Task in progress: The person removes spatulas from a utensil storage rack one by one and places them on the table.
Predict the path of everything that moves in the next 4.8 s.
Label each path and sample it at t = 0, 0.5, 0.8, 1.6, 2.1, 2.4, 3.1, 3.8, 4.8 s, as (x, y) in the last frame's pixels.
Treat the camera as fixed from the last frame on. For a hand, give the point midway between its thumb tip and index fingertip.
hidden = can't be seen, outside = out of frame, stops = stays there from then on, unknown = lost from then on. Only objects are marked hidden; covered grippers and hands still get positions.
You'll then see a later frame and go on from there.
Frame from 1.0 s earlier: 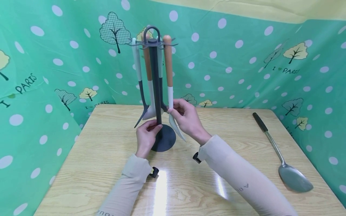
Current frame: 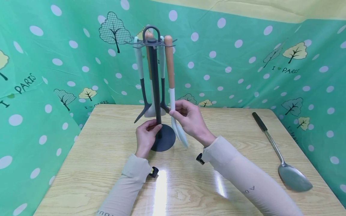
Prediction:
white spatula with wooden handle: (172, 93) (173, 94) (173, 93) (179, 90) (182, 92) (184, 95) (192, 99) (206, 107) (227, 115)
right hand: (168, 110) (169, 110) (169, 108) (173, 106) (175, 106) (178, 109) (185, 113) (200, 118) (222, 125)

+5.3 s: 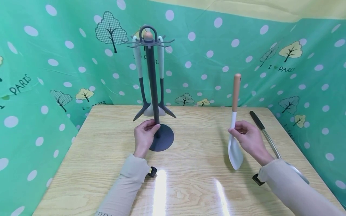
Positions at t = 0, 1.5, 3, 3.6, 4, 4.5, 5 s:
white spatula with wooden handle: (234, 119) (251, 133) (251, 140) (248, 142) stops
right hand: (229, 129) (250, 142) (253, 151) stops

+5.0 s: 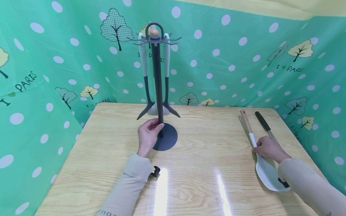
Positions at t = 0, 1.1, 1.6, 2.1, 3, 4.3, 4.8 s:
right hand: (256, 151) (257, 151) (257, 151) (256, 143) (237, 138) (213, 132) (205, 129)

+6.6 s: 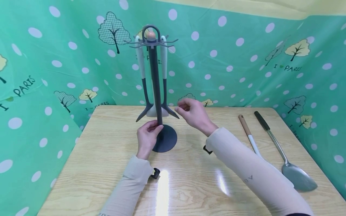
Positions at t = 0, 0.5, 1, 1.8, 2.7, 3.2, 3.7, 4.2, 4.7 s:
black spatula with mint handle: (164, 83) (164, 83) (165, 84) (166, 85) (169, 86) (171, 88) (174, 89) (175, 91) (176, 90)
right hand: (174, 108) (166, 98) (162, 93) (162, 95) (166, 99) (167, 101) (170, 103) (172, 105) (173, 104)

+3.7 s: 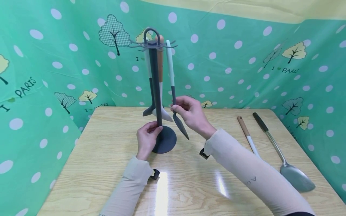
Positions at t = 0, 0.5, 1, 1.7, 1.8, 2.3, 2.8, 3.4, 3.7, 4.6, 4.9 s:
black spatula with mint handle: (174, 91) (175, 92) (176, 92) (182, 89) (184, 89) (195, 92) (203, 97) (212, 100) (217, 103) (224, 110) (226, 113)
right hand: (170, 104) (172, 106) (173, 106) (178, 103) (179, 103) (189, 105) (198, 108) (206, 111) (211, 113) (219, 119) (222, 122)

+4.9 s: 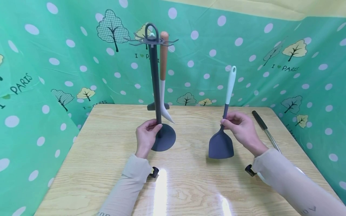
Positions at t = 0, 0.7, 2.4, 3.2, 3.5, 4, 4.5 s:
black spatula with mint handle: (225, 111) (233, 120) (239, 138) (237, 141) (236, 141) (236, 143) (235, 144)
right hand: (221, 120) (229, 129) (236, 143) (236, 145) (235, 145) (234, 147) (233, 148)

